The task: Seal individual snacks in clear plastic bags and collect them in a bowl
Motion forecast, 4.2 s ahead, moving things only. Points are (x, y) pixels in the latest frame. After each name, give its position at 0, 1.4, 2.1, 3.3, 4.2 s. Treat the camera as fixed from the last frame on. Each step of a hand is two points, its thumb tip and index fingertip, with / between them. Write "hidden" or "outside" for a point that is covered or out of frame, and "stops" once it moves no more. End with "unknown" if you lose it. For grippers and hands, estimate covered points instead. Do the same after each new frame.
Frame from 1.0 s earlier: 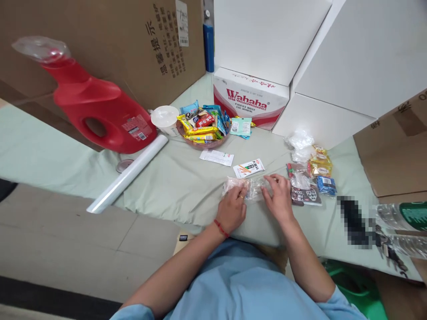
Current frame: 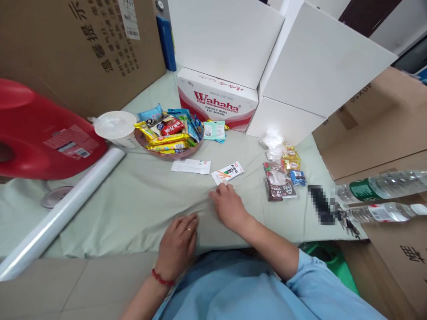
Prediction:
clear plastic wrap sheet: (278, 177) (253, 186) (209, 210) (191, 215) (215, 227)
wicker basket of snacks: (169, 132) (169, 132) (169, 132) (162, 138) (143, 183)
long white sachet: (191, 166) (191, 166) (191, 166) (215, 147) (207, 152)
white sachet with orange and green print: (228, 172) (228, 172) (228, 172) (223, 149) (227, 147)
left hand: (196, 229)/(203, 223) (206, 223)/(208, 218) (191, 219)/(186, 224) (172, 218)/(172, 224) (201, 216)/(198, 227)
right hand: (218, 199)/(211, 196) (258, 184)/(257, 184) (234, 211)/(235, 215) (181, 158)/(182, 160) (226, 222)/(223, 217)

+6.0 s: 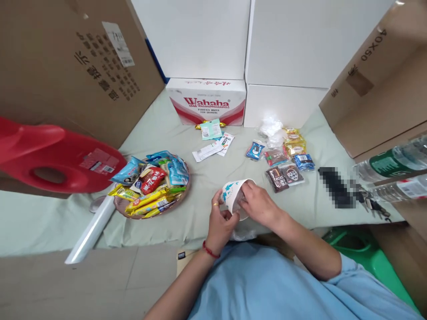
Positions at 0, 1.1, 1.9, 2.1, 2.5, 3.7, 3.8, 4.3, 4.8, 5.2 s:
clear plastic wrap sheet: hidden (231, 240) (251, 250) (246, 252) (233, 237) (226, 226) (228, 227) (231, 204) (232, 206) (233, 210)
white paper cup with blue pattern: (236, 197) (230, 202) (305, 197) (333, 146) hidden hidden hidden hidden hidden hidden
left hand: (237, 210)/(223, 191) (225, 210)/(212, 196) (251, 205)/(251, 200) (246, 206)/(245, 206) (219, 202)/(221, 202) (220, 214)/(222, 218) (229, 220)/(229, 221) (230, 213)/(232, 214) (229, 209)/(230, 213) (228, 210)/(229, 212)
right hand: (242, 199)/(237, 191) (246, 130)/(250, 128) (321, 199)/(313, 202) (343, 142)/(342, 142) unknown

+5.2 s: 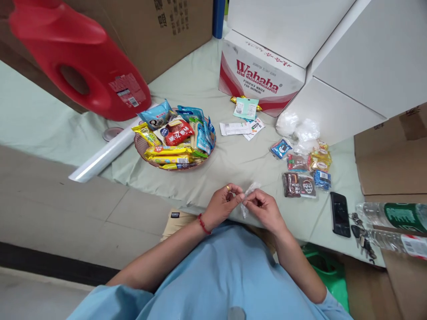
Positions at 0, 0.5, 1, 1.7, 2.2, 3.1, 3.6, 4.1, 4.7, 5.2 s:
clear plastic wrap sheet: (248, 196) (249, 191) (255, 172) (261, 165) (261, 162) (264, 163) (263, 164) (256, 168) (256, 170) (247, 171)
left hand: (244, 195)/(241, 196) (247, 190)/(242, 195) (243, 169)/(236, 173) (256, 162)/(249, 169) (254, 166)/(244, 165) (248, 165)/(243, 170) (245, 162)/(240, 169) (248, 164)/(244, 171) (247, 169)/(246, 175) (243, 155)/(238, 162)
right hand: (244, 200)/(248, 205) (255, 194)/(254, 199) (277, 170)/(273, 176) (285, 165)/(277, 173) (257, 179)/(251, 178) (265, 175)/(257, 174) (266, 177)/(260, 173) (264, 181)/(259, 177) (263, 171)/(261, 168) (257, 179)/(250, 177)

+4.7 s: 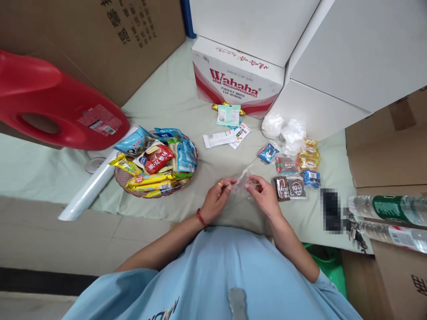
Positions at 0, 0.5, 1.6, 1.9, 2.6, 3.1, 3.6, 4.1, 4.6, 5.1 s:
clear plastic wrap sheet: (242, 183) (233, 186) (237, 194) (240, 197) (243, 189) (241, 190) (238, 188) (243, 194) (240, 199) (245, 202)
left hand: (232, 186)/(232, 190) (227, 171)/(224, 177) (224, 171)/(230, 181) (233, 183)/(230, 189) (234, 184)/(227, 189) (231, 174)/(234, 188) (221, 166)/(219, 172) (237, 180)/(236, 182) (230, 187)/(226, 196) (231, 185)/(227, 195)
right hand: (248, 184)/(248, 179) (243, 193)/(236, 192) (243, 195)/(236, 193) (248, 196)/(240, 193) (252, 200)/(245, 197) (252, 209)/(243, 207) (258, 216)/(249, 213) (251, 192)/(250, 181) (251, 188)/(245, 185) (262, 197)/(259, 195)

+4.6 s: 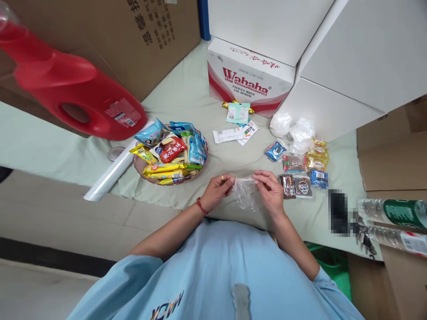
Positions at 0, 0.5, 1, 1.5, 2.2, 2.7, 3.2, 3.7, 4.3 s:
clear plastic wrap sheet: (246, 191) (250, 194) (251, 177) (253, 179) (242, 175) (243, 186) stops
left hand: (237, 179)/(233, 188) (238, 177)/(233, 187) (220, 161)/(217, 173) (232, 164)/(228, 175) (222, 164)/(223, 173) (213, 164)/(217, 172) (221, 169)/(212, 157) (231, 201)/(234, 195) (214, 186)/(211, 188)
right hand: (257, 182)/(252, 178) (268, 191)/(265, 189) (289, 199)/(287, 197) (269, 185)/(269, 170) (258, 174)/(259, 175) (272, 175)/(273, 180) (268, 175)/(270, 180) stops

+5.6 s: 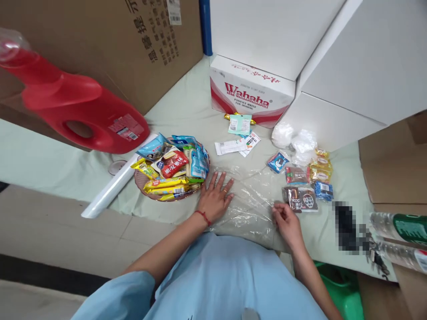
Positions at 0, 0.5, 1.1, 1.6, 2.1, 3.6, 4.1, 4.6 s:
clear plastic wrap sheet: (249, 201) (245, 201) (246, 201) (245, 209) (241, 206) (241, 185) (237, 187) (235, 196)
long white sachet: (230, 147) (223, 149) (248, 149) (239, 184) (246, 187) (243, 196) (247, 195) (238, 196)
white sachet with orange and green print: (250, 143) (250, 143) (257, 134) hidden hidden hidden hidden hidden
left hand: (232, 195)/(234, 181) (232, 195)/(233, 180) (232, 196)/(233, 181) (231, 193)/(232, 179) (223, 196)/(223, 181) (212, 197)/(209, 194) (237, 205)/(241, 193) (208, 206)/(214, 202)
right hand: (275, 207)/(276, 206) (231, 157)/(226, 140) (255, 150)/(245, 140) (246, 194)/(248, 183) (254, 198)/(253, 183) (263, 176)/(261, 173) (242, 177)/(238, 172) (246, 208)/(234, 204)

